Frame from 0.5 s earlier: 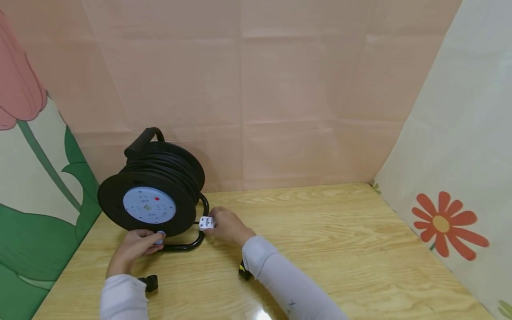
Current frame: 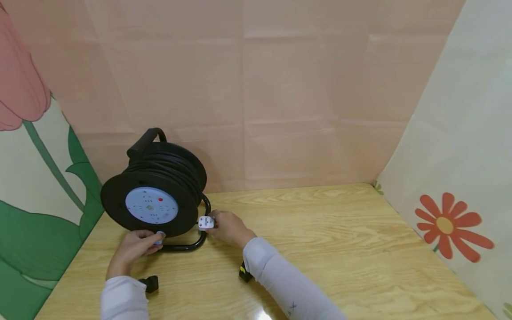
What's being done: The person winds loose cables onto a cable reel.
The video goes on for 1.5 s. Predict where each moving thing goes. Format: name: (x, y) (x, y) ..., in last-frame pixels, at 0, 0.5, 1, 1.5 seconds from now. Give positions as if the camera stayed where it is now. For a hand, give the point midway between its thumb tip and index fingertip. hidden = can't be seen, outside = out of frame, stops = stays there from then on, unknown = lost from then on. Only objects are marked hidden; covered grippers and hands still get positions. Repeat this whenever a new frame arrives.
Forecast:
white cable plug: (206, 223) (195, 227) (195, 227) hidden
left hand: (175, 238) (172, 237) (163, 235) unknown
right hand: (222, 224) (247, 218) (283, 218) unknown

